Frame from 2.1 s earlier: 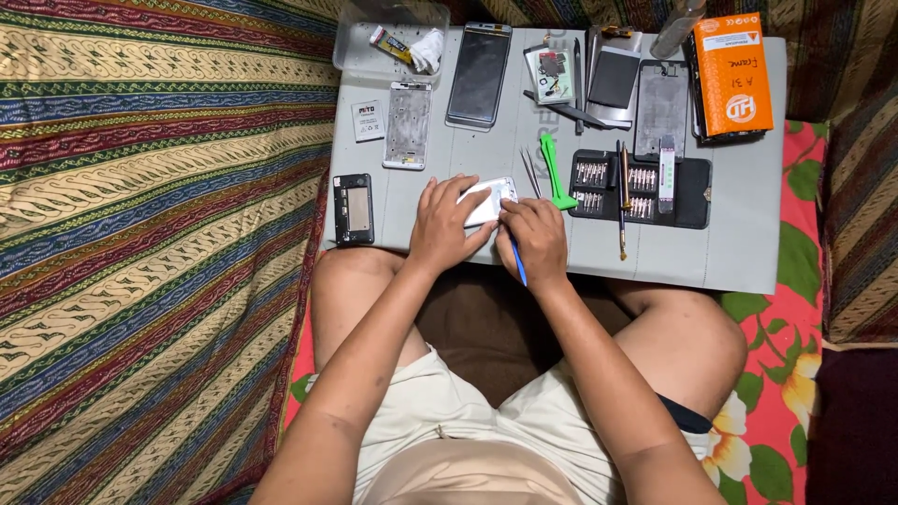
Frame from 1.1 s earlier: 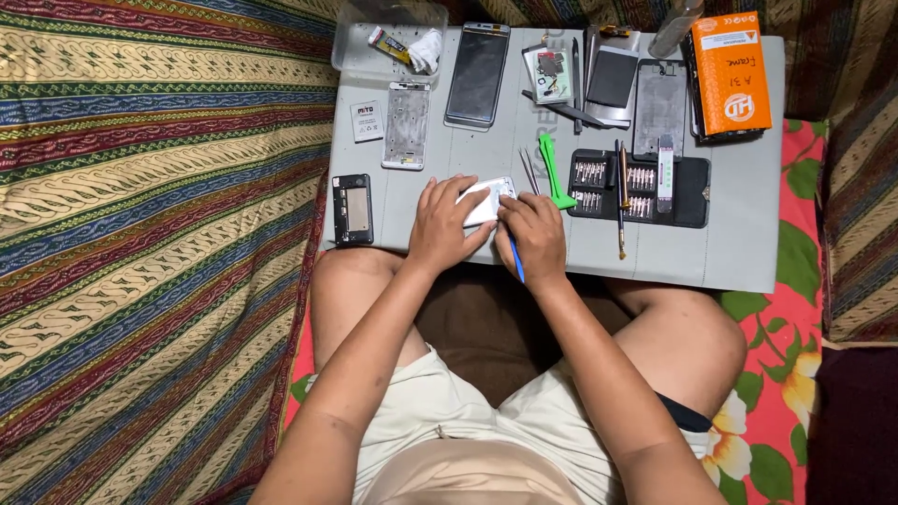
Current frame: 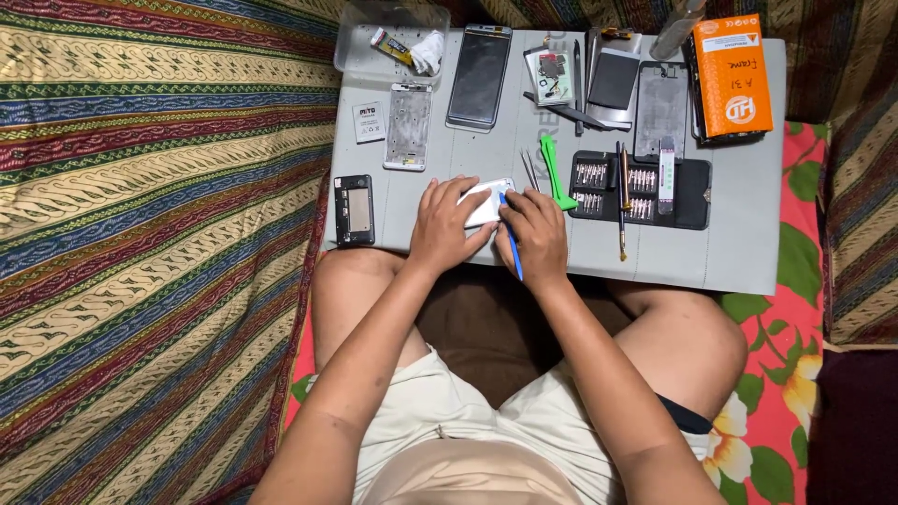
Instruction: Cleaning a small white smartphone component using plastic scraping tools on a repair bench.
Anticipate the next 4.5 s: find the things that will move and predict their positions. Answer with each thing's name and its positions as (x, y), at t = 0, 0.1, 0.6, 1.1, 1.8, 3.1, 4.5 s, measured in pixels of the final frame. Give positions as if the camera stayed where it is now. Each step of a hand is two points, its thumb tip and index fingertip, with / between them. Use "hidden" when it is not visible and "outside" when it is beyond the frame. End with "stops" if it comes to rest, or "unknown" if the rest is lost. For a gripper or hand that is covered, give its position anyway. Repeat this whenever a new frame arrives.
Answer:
small white smartphone component: (485, 203) (485, 203) (485, 203) (485, 203) (485, 205) (452, 213) (466, 191)
blue plastic spudger: (512, 238) (512, 238) (510, 236) (513, 242) (517, 246) (472, 279) (518, 185)
left hand: (494, 224)/(488, 193) (494, 224)/(487, 193) (493, 223)/(487, 192) (493, 224)/(487, 193) (494, 225)/(487, 194) (422, 196)/(459, 193) (490, 197)/(450, 158)
right hand: (501, 221)/(500, 208) (501, 222)/(500, 209) (501, 224)/(498, 210) (504, 222)/(501, 208) (503, 228)/(500, 217) (448, 272)/(440, 256) (539, 193)/(549, 183)

